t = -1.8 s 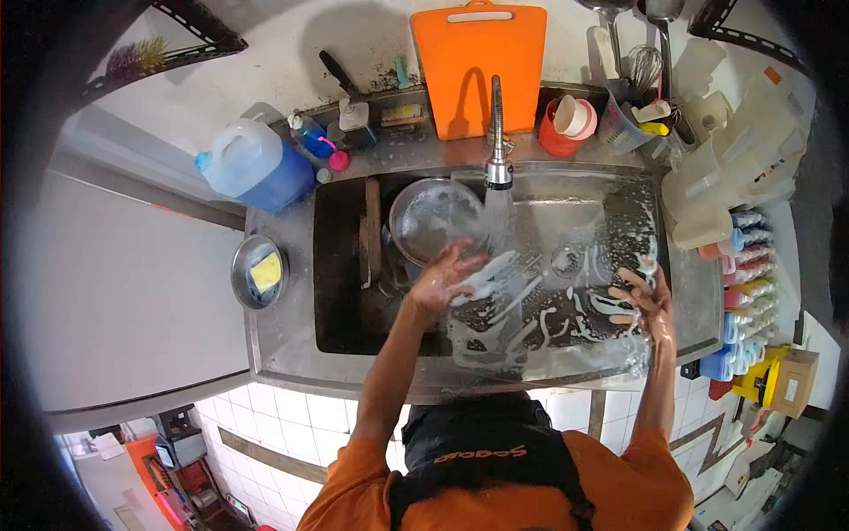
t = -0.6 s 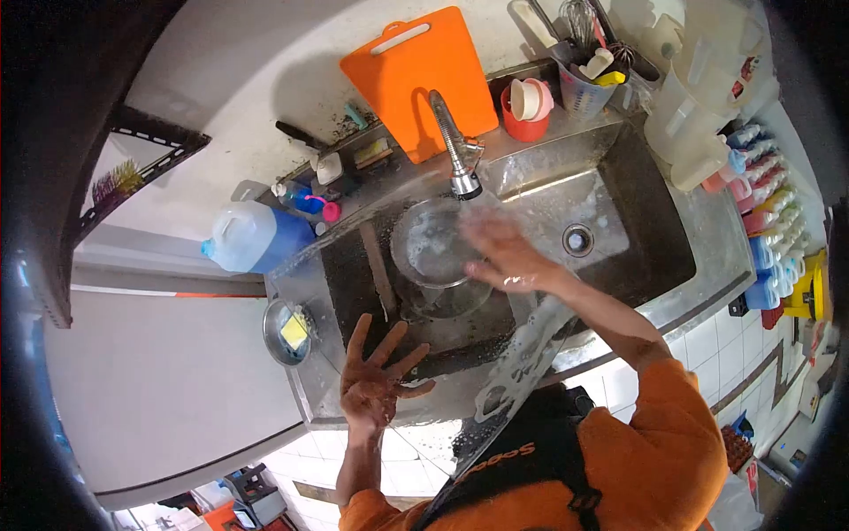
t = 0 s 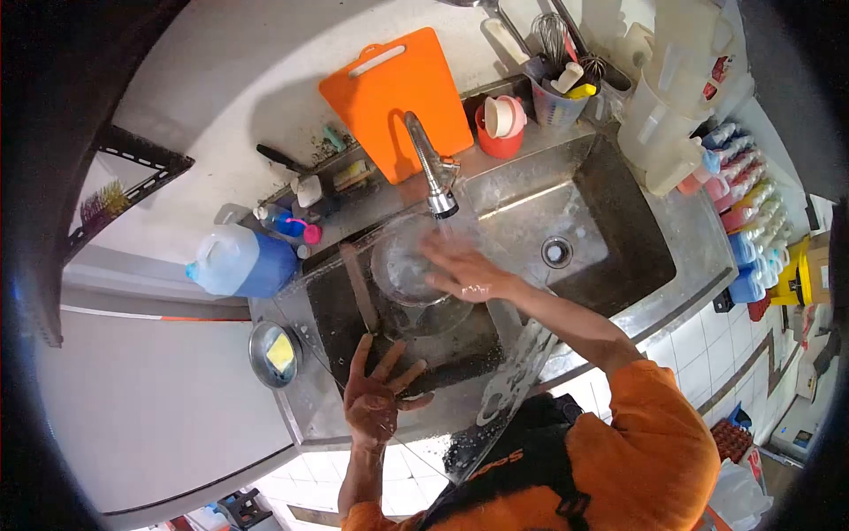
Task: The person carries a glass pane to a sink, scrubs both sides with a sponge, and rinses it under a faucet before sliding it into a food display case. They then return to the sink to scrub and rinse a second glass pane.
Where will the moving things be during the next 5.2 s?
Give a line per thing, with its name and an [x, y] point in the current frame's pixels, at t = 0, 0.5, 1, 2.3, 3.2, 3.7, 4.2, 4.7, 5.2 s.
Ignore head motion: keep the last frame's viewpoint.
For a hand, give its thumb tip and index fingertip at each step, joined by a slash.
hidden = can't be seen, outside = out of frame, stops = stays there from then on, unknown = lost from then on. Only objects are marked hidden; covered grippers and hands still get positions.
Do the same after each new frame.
clear rectangular glass pane: [414, 332] [456, 323] [515, 297] [432, 328] [469, 292] [517, 279] [520, 276] [505, 291] [469, 318]
left hand: [385, 400]/[370, 337] [385, 386]/[386, 333] [423, 316]/[417, 297] [345, 349]/[328, 324] [385, 320]/[374, 305] [422, 289]/[419, 277] [427, 289]/[433, 280] [423, 323]/[423, 309] [376, 343]/[376, 330]
right hand: [431, 279]/[422, 246] [539, 267]/[534, 270] [596, 260]/[597, 260] [511, 245]/[499, 260] [531, 199]/[523, 214] [573, 188]/[566, 200] [591, 195]/[581, 209] [589, 221]/[581, 235] [549, 244]/[541, 258]

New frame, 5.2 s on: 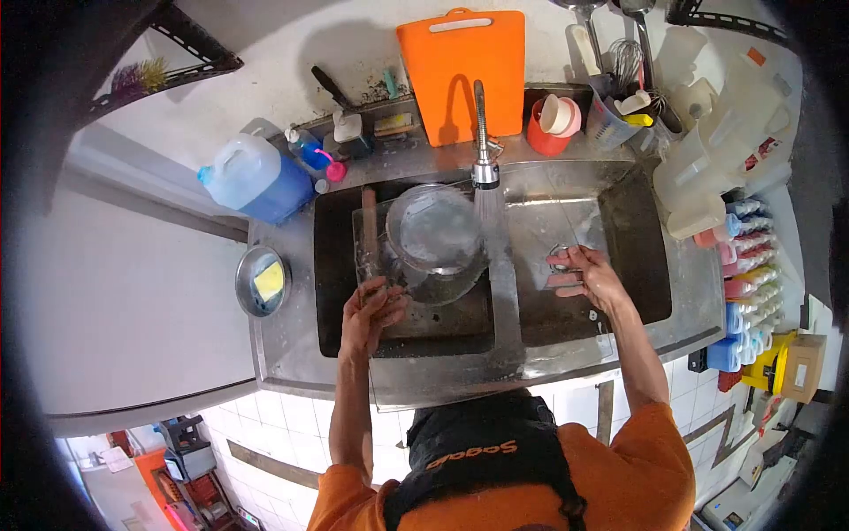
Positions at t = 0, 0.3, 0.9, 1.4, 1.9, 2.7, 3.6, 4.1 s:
clear rectangular glass pane: [480, 292] [448, 298] [480, 286] [483, 280] [398, 269] [337, 303] [508, 298] [551, 280]
left hand: [381, 293]/[382, 280] [355, 296]/[358, 282] [395, 304]/[395, 295] [389, 258]/[396, 251] [328, 253]/[321, 234] [249, 376]/[239, 374] [417, 314]/[411, 277] [450, 284]/[453, 272]
right hand: [575, 245]/[561, 256] [553, 253]/[540, 266] [584, 242]/[570, 257] [583, 225]/[568, 234] [509, 215]/[491, 226] [471, 229]/[436, 234] [601, 265]/[596, 243] [631, 271]/[633, 247]

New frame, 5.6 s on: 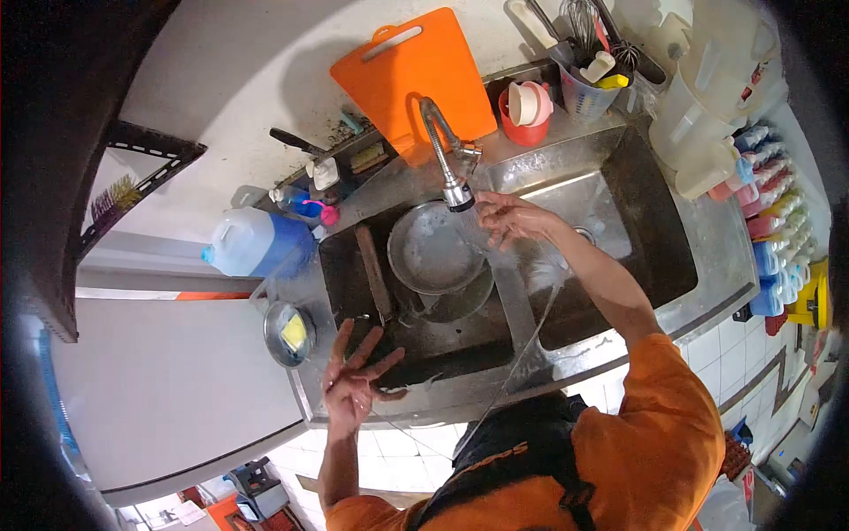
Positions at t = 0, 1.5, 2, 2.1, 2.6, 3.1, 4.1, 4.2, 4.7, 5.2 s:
clear rectangular glass pane: [411, 299] [351, 385] [354, 418] [339, 422] [305, 414] [344, 515] outside outside outside [240, 528]
left hand: [361, 383]/[351, 322] [304, 484]/[283, 435] [291, 508]/[279, 473] [286, 516]/[267, 483] [262, 521]/[238, 506] outside outside outside outside outside
right hand: [486, 222]/[474, 204] [424, 299]/[443, 319] [409, 331]/[425, 316] [392, 325]/[407, 318] [362, 302]/[377, 315] [343, 449]/[366, 446] outside outside outside [227, 513]/[229, 509]

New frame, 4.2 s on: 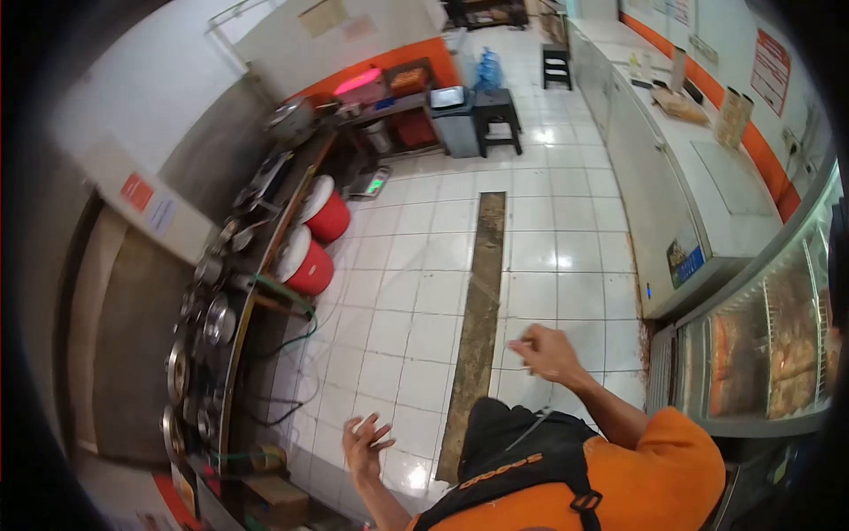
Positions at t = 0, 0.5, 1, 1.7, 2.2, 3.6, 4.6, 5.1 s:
clear rectangular glass pane: [431, 372] [406, 192] [467, 94] [516, 42] [514, 23] [473, 7] [426, 13] [400, 17]
left hand: [371, 425]/[359, 417] [356, 227]/[349, 231] [430, 104]/[425, 109] [495, 40]/[494, 46] [496, 24]/[493, 28] [465, 8]/[463, 10] [422, 16]/[420, 17] [397, 19]/[395, 20]
right hand: [510, 344]/[524, 348] [462, 169]/[471, 179] [508, 86]/[513, 93] [547, 39]/[550, 42] [538, 19]/[541, 22] [485, 3]/[487, 4] [430, 9]/[432, 10] [407, 14]/[409, 14]

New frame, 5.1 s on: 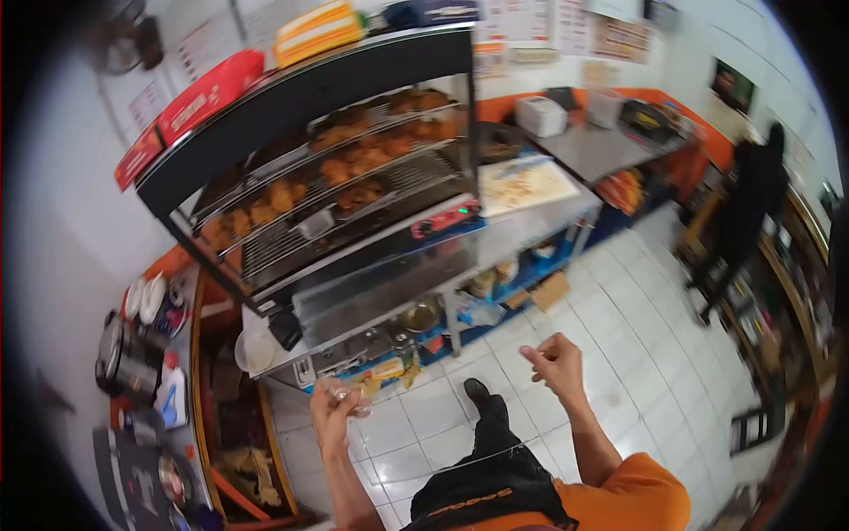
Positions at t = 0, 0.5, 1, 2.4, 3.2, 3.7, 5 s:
clear rectangular glass pane: [431, 358] [392, 209] [355, 206] [351, 201] [360, 203] [357, 205] [363, 175]
left hand: [352, 392]/[336, 384] [342, 235]/[324, 237] [326, 207]/[307, 205] [316, 197]/[296, 194] [315, 197]/[298, 192] [312, 210]/[295, 203] [494, 495]/[495, 495]
right hand: [518, 353]/[534, 356] [467, 182]/[482, 190] [450, 163]/[459, 165] [445, 157]/[452, 164] [441, 155]/[447, 159] [449, 156]/[449, 163] [334, 216]/[344, 213]

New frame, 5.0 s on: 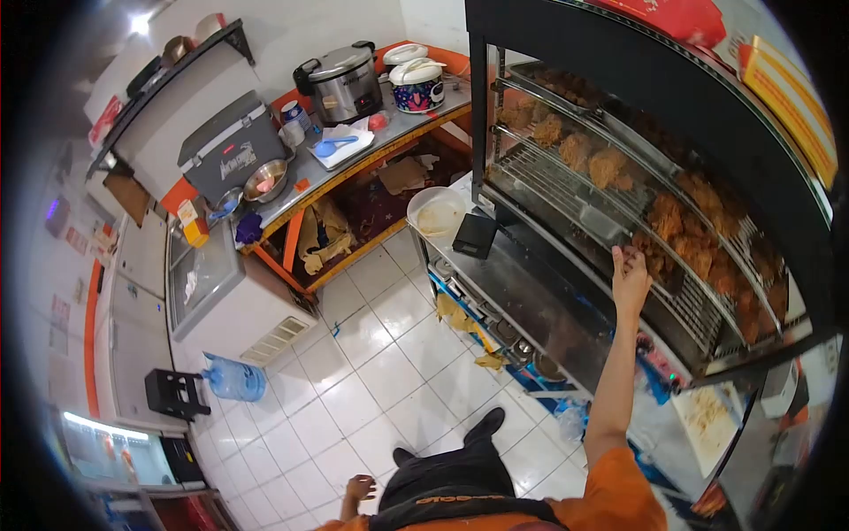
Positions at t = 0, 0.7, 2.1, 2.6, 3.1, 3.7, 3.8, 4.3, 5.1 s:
left hand: [371, 479]/[371, 478] [322, 522]/[328, 523] [142, 404]/[144, 405] [120, 351]/[125, 354] [117, 290]/[121, 293] [121, 247]/[124, 249] [122, 241]/[125, 243] [117, 219]/[118, 222] [122, 242]/[115, 250]
right hand: [618, 248]/[627, 253] [494, 480]/[497, 474] [219, 368]/[220, 372] [162, 275]/[165, 275] [181, 270]/[182, 273] [163, 194]/[166, 194] [161, 193]/[162, 193] [156, 198]/[158, 199] [133, 209]/[140, 211]

